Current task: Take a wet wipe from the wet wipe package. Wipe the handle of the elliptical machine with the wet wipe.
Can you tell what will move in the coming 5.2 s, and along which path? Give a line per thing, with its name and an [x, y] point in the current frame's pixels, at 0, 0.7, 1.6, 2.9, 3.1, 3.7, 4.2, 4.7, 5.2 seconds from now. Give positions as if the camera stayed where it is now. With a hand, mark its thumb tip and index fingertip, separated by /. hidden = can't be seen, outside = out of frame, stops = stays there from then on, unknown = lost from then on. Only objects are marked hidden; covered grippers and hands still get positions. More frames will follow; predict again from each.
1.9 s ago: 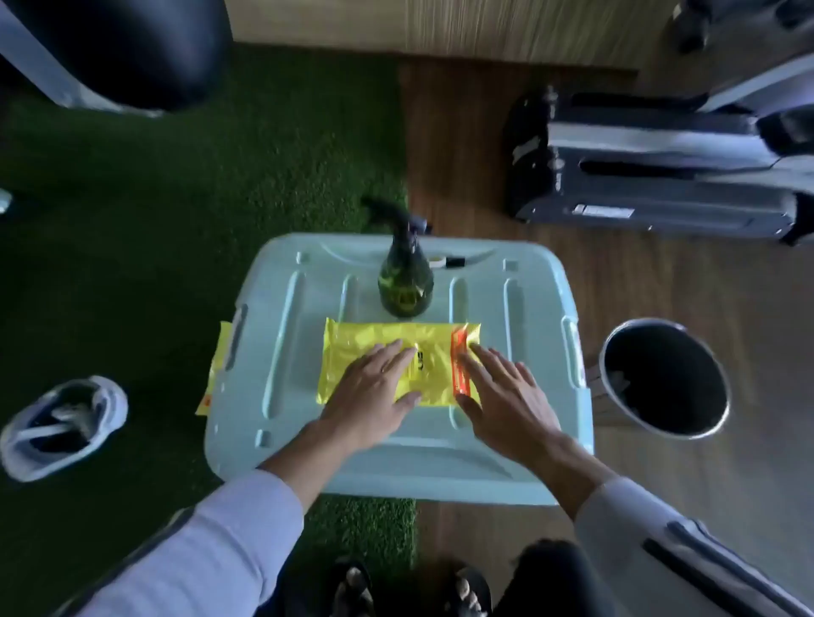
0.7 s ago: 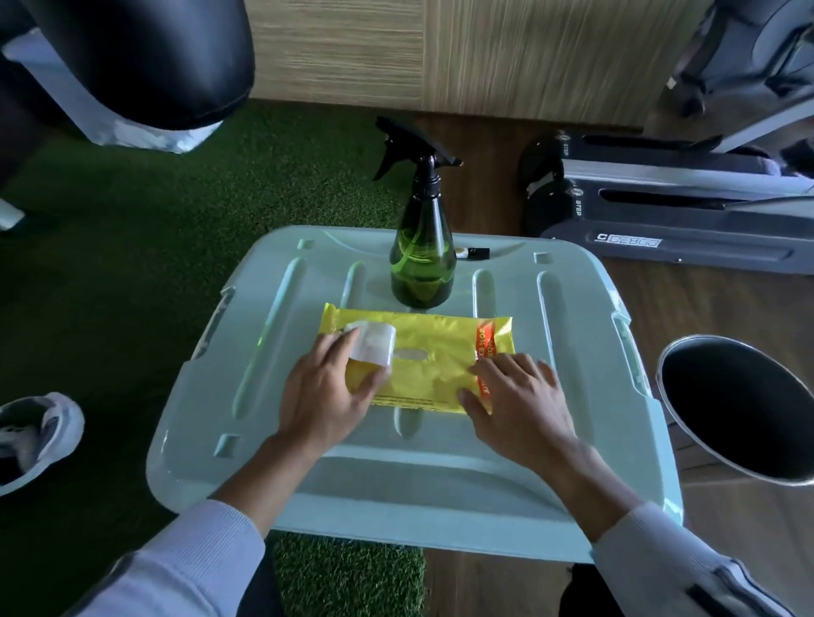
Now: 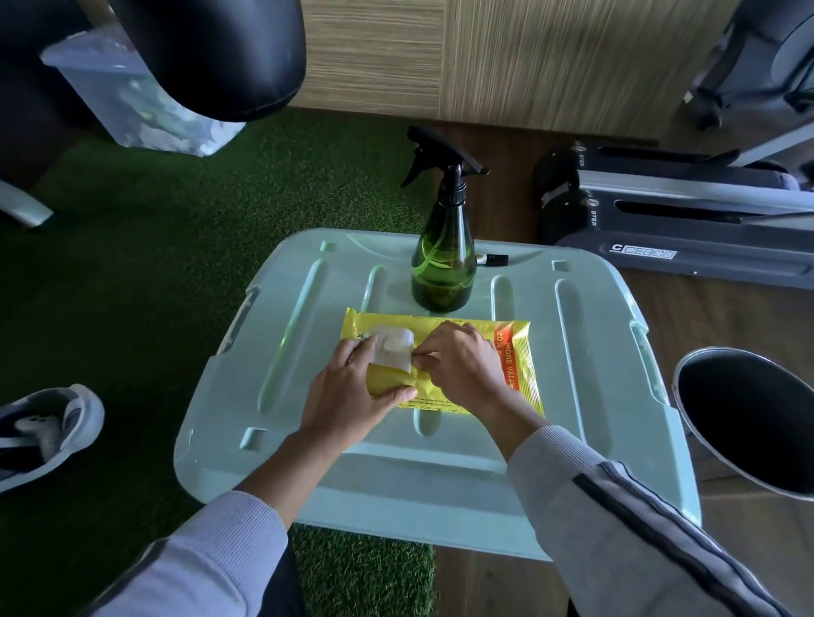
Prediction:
white wet wipe: [433, 354] [435, 353] [445, 342] [505, 336] [502, 338] [520, 346] hidden hidden hidden
left hand: [414, 389]/[376, 333] [409, 390]/[370, 329] [411, 392]/[375, 328] [495, 419]/[475, 362] [500, 413]/[478, 363] [506, 391]/[481, 336] unknown
right hand: [414, 357]/[412, 354] [469, 354]/[457, 353] [443, 351]/[455, 336] [498, 361]/[498, 341] [500, 364]/[497, 347] [532, 375]/[531, 386] unknown

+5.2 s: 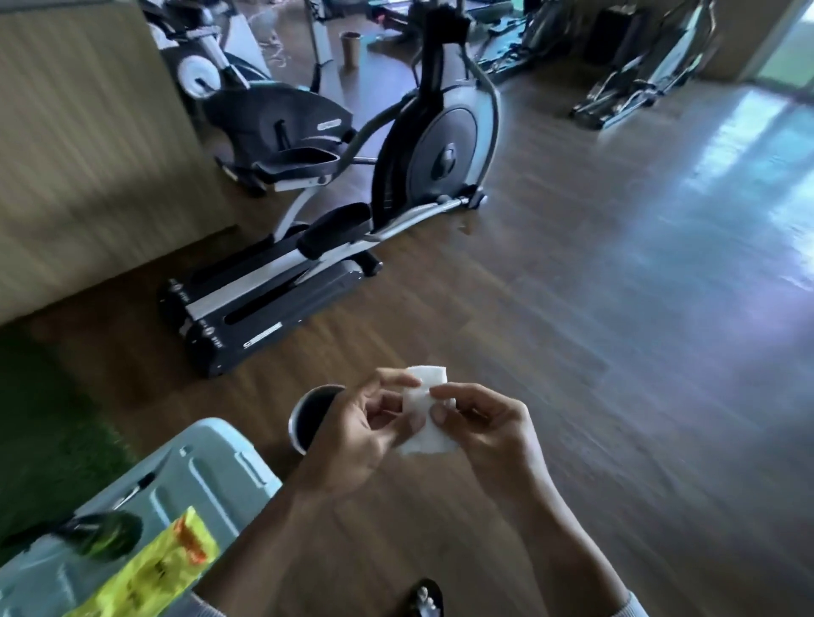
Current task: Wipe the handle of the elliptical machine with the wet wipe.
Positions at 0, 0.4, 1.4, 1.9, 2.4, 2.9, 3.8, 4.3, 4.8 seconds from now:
white wet wipe: [426, 410] [490, 310] [538, 114] [531, 85] [527, 13] outside outside outside outside
left hand: [422, 414]/[422, 385] [489, 310]/[494, 292] [537, 118]/[536, 115] [530, 86]/[532, 82] [515, 18]/[516, 1] outside outside outside outside
right hand: [431, 410]/[429, 395] [496, 316]/[495, 302] [536, 118]/[537, 107] [532, 89]/[532, 80] [528, 14]/[527, 9] outside outside outside outside

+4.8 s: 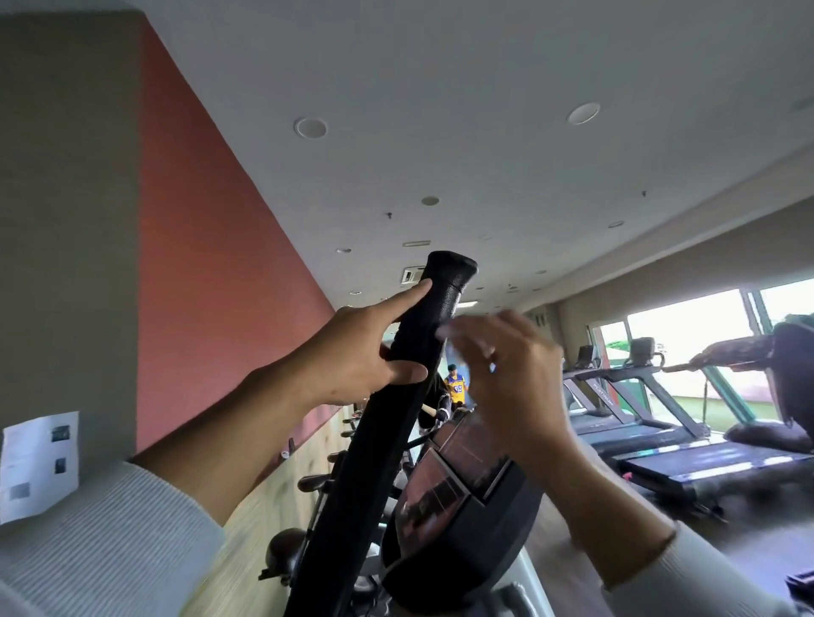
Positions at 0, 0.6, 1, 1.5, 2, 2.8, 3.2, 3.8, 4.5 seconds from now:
white wet wipe: [448, 333] [436, 388] [456, 312] [461, 344] [412, 391] [396, 460] [425, 387] [411, 397] [398, 419]
left hand: [423, 375]/[432, 276] [426, 375]/[429, 278] [426, 378]/[427, 283] [411, 391]/[425, 297] [397, 437]/[414, 323] [386, 476]/[402, 341] [382, 474]/[394, 352] [382, 480]/[392, 365] [378, 506]/[392, 370]
right hand: [459, 336]/[446, 323] [439, 388]/[432, 385] [457, 315]/[453, 308] [467, 335]/[464, 332] [425, 399]/[411, 384] [409, 460]/[392, 449] [430, 389]/[418, 379] [422, 392]/[410, 375] [413, 423]/[398, 405]

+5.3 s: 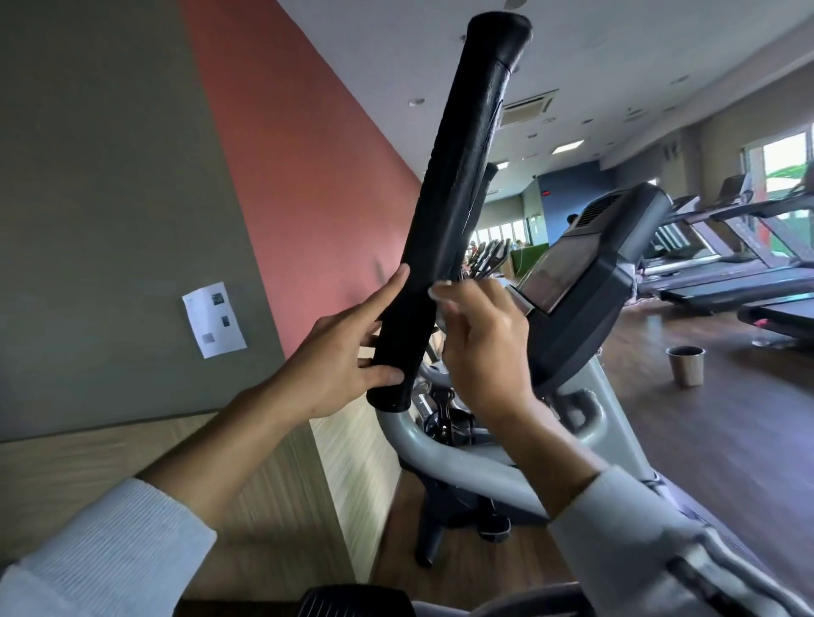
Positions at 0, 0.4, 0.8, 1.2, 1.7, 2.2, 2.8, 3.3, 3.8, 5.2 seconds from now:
white wet wipe: [436, 294] [434, 336] [421, 321] [429, 363] [414, 416] [421, 412] [419, 344] [419, 272] [451, 241] [481, 508]
left hand: [402, 377]/[404, 264] [399, 388]/[407, 269] [394, 400]/[406, 271] [395, 407]/[405, 272] [394, 407]/[406, 274] [394, 405]/[405, 273] [397, 407]/[408, 273] [396, 403]/[404, 274] [398, 402]/[404, 272] [455, 553]/[406, 436]
right hand: [451, 298]/[437, 286] [443, 331]/[430, 323] [421, 345]/[408, 325] [443, 361]/[430, 350] [418, 406]/[411, 403] [433, 420]/[430, 421] [435, 354]/[413, 341] [428, 277]/[415, 261] [472, 242]/[454, 226] [487, 508]/[464, 495]

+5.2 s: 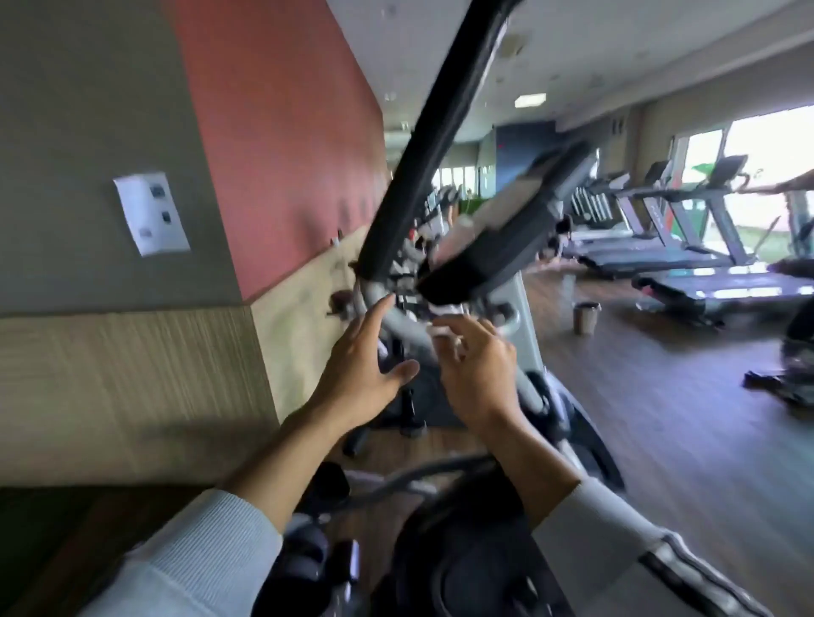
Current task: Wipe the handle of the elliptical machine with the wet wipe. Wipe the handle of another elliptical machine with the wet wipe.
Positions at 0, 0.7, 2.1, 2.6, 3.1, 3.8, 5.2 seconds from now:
white wet wipe: [440, 332] outside outside outside outside outside [638, 330]
left hand: [417, 363]/[391, 290] outside outside outside outside outside [635, 343]/[624, 347]
right hand: [443, 333]/[430, 324] outside outside outside outside outside [635, 330]/[636, 329]

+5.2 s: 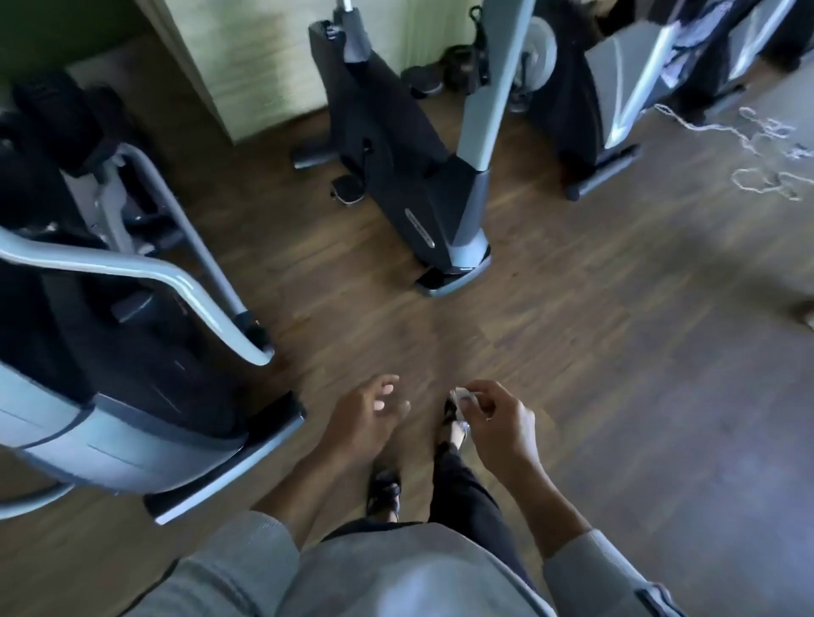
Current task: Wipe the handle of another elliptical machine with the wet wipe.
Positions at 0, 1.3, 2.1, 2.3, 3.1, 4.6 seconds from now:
white wet wipe: [462, 401] outside hidden hidden hidden hidden
left hand: [408, 405]/[398, 381] outside unknown
right hand: [462, 392]/[460, 395] outside unknown

